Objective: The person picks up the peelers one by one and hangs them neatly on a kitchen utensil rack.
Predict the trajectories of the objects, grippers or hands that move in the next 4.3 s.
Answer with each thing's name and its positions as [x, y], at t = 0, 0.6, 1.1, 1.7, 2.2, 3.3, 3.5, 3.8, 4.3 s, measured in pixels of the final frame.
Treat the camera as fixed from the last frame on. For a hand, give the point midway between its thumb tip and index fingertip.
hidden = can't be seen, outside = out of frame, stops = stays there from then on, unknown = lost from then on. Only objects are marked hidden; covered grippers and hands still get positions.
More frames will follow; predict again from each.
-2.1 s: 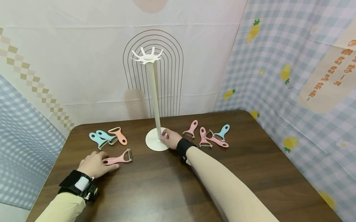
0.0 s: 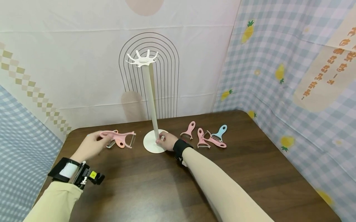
pink peeler: [119, 137] [120, 103] [127, 81] [134, 65] [136, 68] [146, 72] stops
left hand: [113, 137] [118, 94] [123, 73] [136, 54] [141, 57] [134, 93] [132, 111] [129, 129] [120, 139]

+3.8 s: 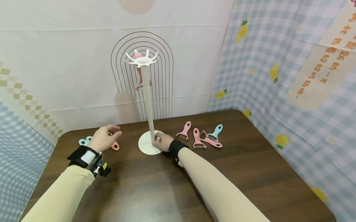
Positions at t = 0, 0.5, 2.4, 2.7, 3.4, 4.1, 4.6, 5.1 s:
orange peeler: [115, 146] [115, 144] hidden [121, 138] [120, 103] [124, 72] [124, 67] [128, 69]
left hand: [122, 130] [114, 141] unknown

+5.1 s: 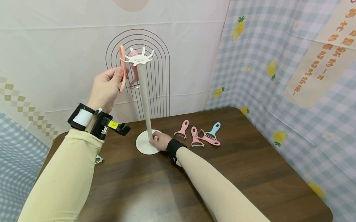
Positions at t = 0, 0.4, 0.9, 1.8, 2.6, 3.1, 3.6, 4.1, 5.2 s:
orange peeler: [123, 67] [130, 74] stops
light blue peeler: hidden hidden [95, 146] [96, 151] [97, 152] [103, 153] [108, 154] [115, 127] [124, 75]
left hand: [127, 69] [131, 77] [113, 106] [99, 159] [100, 160] [102, 161] [104, 158] [113, 131] [124, 84]

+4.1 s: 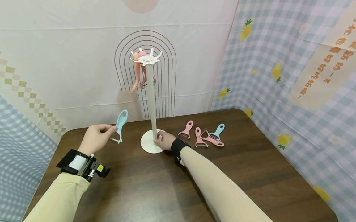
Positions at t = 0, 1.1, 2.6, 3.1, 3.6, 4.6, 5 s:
light blue peeler: [120, 125] [130, 73] [132, 80] stops
light blue peeler: [97, 140] [97, 140] [97, 140] [97, 140] [97, 140] [93, 142] [93, 147]
left hand: [118, 129] [131, 82] [132, 89] [121, 96] [101, 130] [94, 149] [93, 152]

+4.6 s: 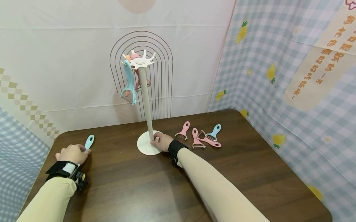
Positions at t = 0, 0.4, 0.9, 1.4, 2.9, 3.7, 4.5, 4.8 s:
light blue peeler: [88, 144] [89, 149] [91, 152] [101, 142] [132, 86] [136, 88] [136, 88] [138, 91]
left hand: [90, 150] [89, 154] [90, 155] [100, 145] [132, 90] [136, 91] [133, 99] [132, 112]

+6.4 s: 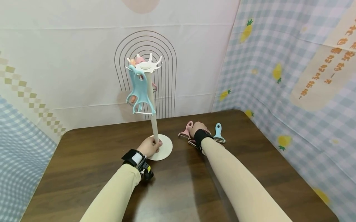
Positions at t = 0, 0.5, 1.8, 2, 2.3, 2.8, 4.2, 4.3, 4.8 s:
pink peeler: [187, 129] [182, 127] [180, 130] [180, 124] [180, 96] [167, 60] [155, 75] stops
right hand: [192, 130] [184, 134] [185, 133] [186, 126] [182, 101] [168, 69] [167, 81] [172, 87] [191, 130]

